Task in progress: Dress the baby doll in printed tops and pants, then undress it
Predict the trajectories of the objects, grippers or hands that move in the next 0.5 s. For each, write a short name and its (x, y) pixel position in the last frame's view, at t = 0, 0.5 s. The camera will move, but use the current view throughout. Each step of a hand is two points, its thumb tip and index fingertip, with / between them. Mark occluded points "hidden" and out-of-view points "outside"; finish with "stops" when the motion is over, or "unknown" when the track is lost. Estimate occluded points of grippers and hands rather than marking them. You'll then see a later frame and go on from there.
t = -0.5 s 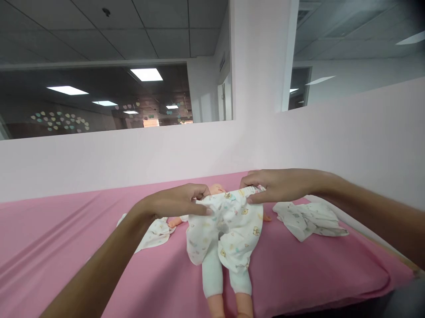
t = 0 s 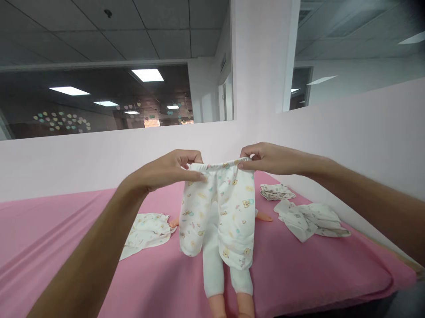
printed baby pants: (219, 201) (225, 221)
left hand: (207, 178)/(199, 177) (202, 165)/(186, 169)

